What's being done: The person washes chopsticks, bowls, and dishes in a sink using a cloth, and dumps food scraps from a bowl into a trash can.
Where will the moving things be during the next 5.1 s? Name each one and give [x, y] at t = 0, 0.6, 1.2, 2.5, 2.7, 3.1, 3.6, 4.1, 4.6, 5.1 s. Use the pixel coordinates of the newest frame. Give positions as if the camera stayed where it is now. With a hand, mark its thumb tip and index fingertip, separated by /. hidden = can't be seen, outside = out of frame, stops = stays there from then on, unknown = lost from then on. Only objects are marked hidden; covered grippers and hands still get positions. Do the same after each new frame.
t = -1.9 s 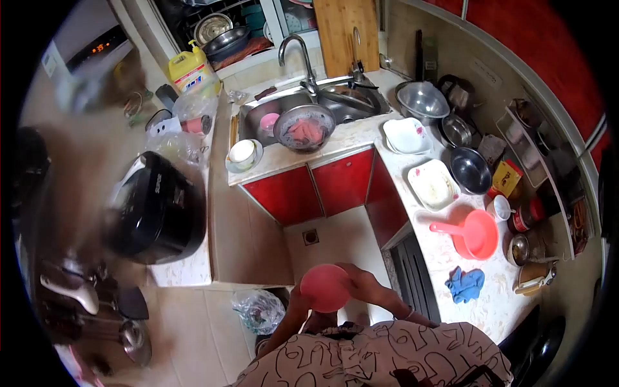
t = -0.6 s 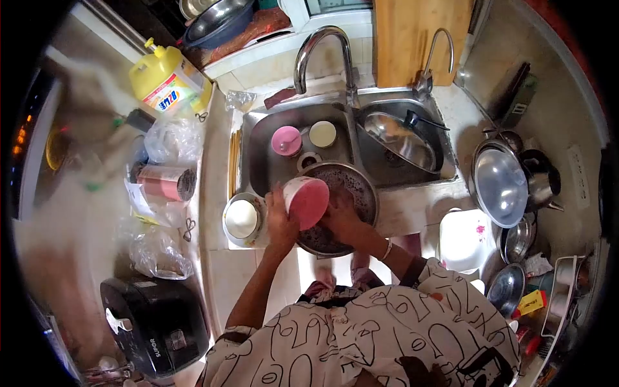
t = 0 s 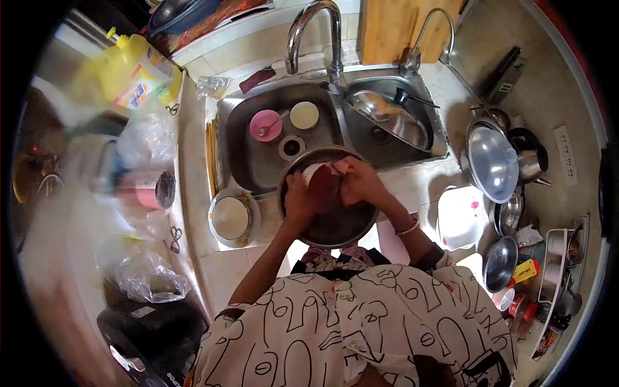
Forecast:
pink dishcloth: [335, 177] [339, 183] [346, 180] [322, 184] [335, 171] [337, 165] [333, 163] [310, 169] [316, 176] [338, 174]
small metal spoon: [269, 127] [269, 127] hidden hidden [330, 201] [328, 197] [316, 182] [315, 191] [315, 200] [208, 157]
left hand: [317, 186]/[300, 168] [321, 180]/[314, 170] [291, 109]/[289, 117] [324, 206]/[328, 196] [329, 213]/[332, 203] [318, 221]/[321, 207] [303, 219]/[305, 191] [316, 196]/[322, 201] [309, 202]/[315, 192] [210, 173]/[205, 162]
right hand: [341, 178]/[337, 168] [341, 180]/[335, 170] [348, 188]/[344, 175] [326, 187]/[323, 171] [334, 169]/[337, 157] [340, 148]/[342, 148] [337, 144]/[335, 141] [318, 171]/[319, 150] [321, 172]/[315, 154] [346, 170]/[341, 153]

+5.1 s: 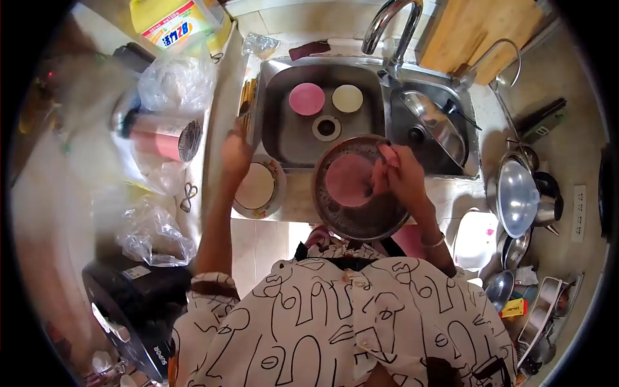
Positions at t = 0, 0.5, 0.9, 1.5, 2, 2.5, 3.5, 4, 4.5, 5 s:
large pink bowl with white patterned exterior: [349, 180] [349, 180] [349, 180] [356, 186] [366, 169] [370, 167] [363, 172] [364, 174] [369, 177] [362, 174]
pink dishcloth: [383, 168] [387, 175] [363, 169] [364, 176] [368, 167] [365, 162] [365, 183] [367, 185] [375, 186] [378, 184]
left hand: [244, 133]/[240, 121] [241, 135]/[234, 123] [305, 145]/[304, 139] [349, 179]/[348, 171] [362, 169]/[365, 162] [362, 164]/[365, 156] [351, 159]/[356, 160] [355, 161]/[358, 164] [363, 165]/[365, 165] [349, 167]/[352, 157]
right hand: [392, 166]/[392, 149] [396, 178]/[396, 159] [375, 185]/[376, 164] [368, 183]/[365, 173] [378, 178]/[373, 167] [361, 183]/[361, 167] [380, 203]/[369, 195] [386, 204]/[375, 197] [389, 204]/[382, 198] [394, 200]/[383, 189]

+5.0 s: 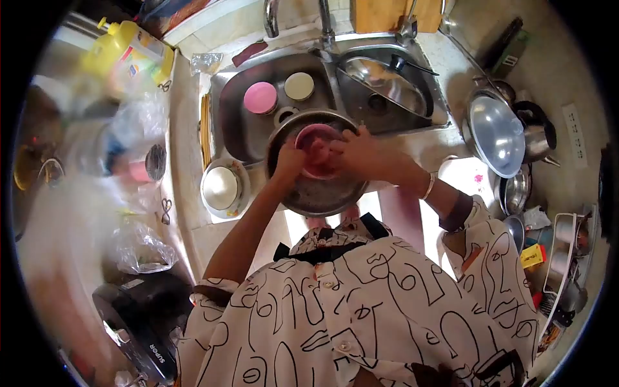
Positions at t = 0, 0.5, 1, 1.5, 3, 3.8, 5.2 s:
large pink bowl with white patterned exterior: [319, 151] [321, 156] [316, 149] [313, 152] [289, 132] [293, 115] [304, 110]
pink dishcloth: [322, 153] [318, 150] [306, 135] [313, 155] [335, 144] [303, 144] [329, 161]
left hand: [303, 147]/[306, 137] [306, 141]/[316, 141] [287, 137]/[314, 143] [293, 139]/[301, 135] [269, 139]/[258, 111] [304, 138]/[318, 122] [283, 132]/[285, 123]
right hand: [343, 165]/[329, 157] [321, 162]/[318, 155] [299, 165]/[287, 149] [313, 161]/[314, 152] [313, 178]/[310, 160] [304, 174]/[299, 160] [328, 148]/[326, 142]

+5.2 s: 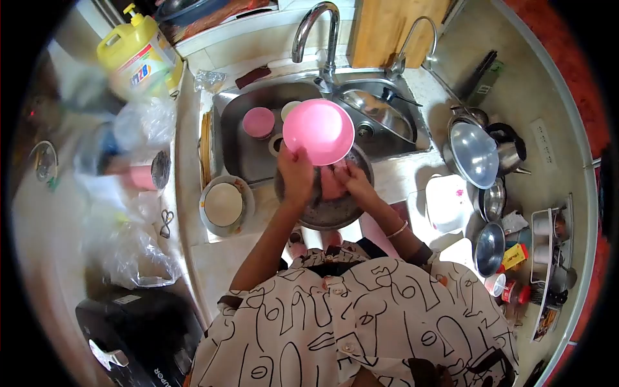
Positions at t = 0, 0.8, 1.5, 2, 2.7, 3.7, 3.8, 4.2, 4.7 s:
large pink bowl with white patterned exterior: [318, 132] [342, 142] [350, 142] [399, 152] [395, 177] stops
pink dishcloth: [332, 181] [335, 182] [333, 181] [333, 181] [333, 181] [329, 177] [329, 176] [322, 168] [315, 166]
white bowl with thin dark rim: [223, 204] [223, 204] [223, 204] [223, 204] [223, 200] [309, 159] [310, 156] [328, 158] [317, 158]
left hand: [302, 149]/[304, 140] [313, 142]/[311, 131] [333, 163]/[329, 144] [262, 205]/[261, 194] [222, 216]/[224, 212] [293, 168]/[290, 142] [297, 168]/[289, 142] [309, 158]/[308, 153] [306, 157]/[304, 154]
right hand: [338, 166]/[332, 162] [356, 158]/[350, 141] [370, 144]/[374, 121] [414, 154]/[416, 147] [397, 179]/[397, 169] [323, 193]/[314, 177] [327, 189]/[320, 176] [325, 166]/[321, 153] [319, 184]/[309, 165]

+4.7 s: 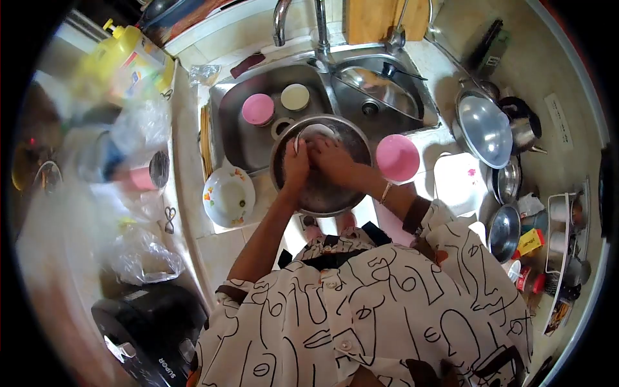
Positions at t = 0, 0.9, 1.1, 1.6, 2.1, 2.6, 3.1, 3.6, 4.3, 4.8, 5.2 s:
pink dishcloth: [312, 150] [306, 161] [307, 171] [311, 171] [307, 169] [308, 169] [316, 162] [314, 157] [326, 181] [317, 142] [318, 170]
white bowl with thin dark rim: [315, 141] [314, 150] [313, 155] [316, 156] [312, 155] [315, 153] [317, 162] [324, 154] [323, 151] [321, 160] [321, 152]
left hand: [302, 142]/[301, 138] [304, 146]/[304, 149] [305, 148]/[310, 152] [312, 152]/[313, 154] [307, 149]/[312, 150] [309, 152]/[313, 151] [306, 161]/[307, 155] [289, 144]/[314, 151] [303, 144]/[312, 146] [305, 146]/[319, 146] [303, 148]/[310, 148]
right hand: [318, 168]/[307, 150] [316, 178]/[302, 166] [327, 179]/[312, 177] [332, 184]/[314, 177] [325, 182]/[314, 174] [326, 183]/[310, 174] [331, 173]/[326, 167] [310, 173]/[297, 148] [314, 173]/[307, 161] [318, 163]/[313, 146] [320, 175]/[312, 170]

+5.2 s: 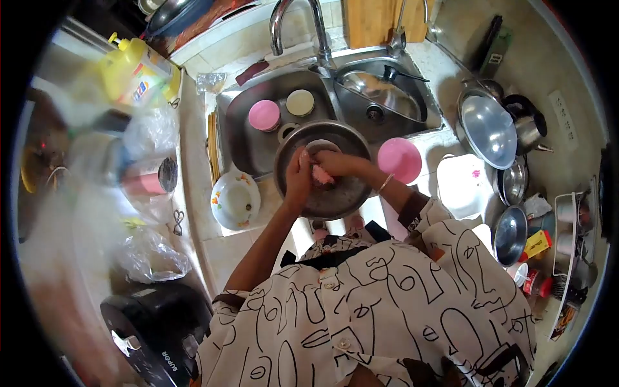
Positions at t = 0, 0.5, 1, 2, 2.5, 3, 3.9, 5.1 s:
pink dishcloth: [321, 174] [317, 152] [317, 179] [307, 154] [325, 165] [287, 160] [322, 146] [328, 156]
white bowl with thin dark rim: [322, 157] [318, 169] [321, 160] [292, 147] [300, 146] [309, 129] [290, 154] [298, 154]
left hand: [304, 153]/[312, 153] [303, 157]/[310, 159] [298, 157]/[306, 155] [284, 150]/[274, 131] [289, 151]/[294, 147] [294, 153]/[304, 142] [294, 152]/[316, 151] [301, 157]/[311, 151]
right hand: [322, 179]/[315, 175] [309, 163]/[311, 148] [316, 188]/[308, 180] [327, 181]/[318, 157] [335, 183]/[323, 165] [303, 175]/[290, 158] [324, 140]/[326, 126] [329, 159]/[329, 139]

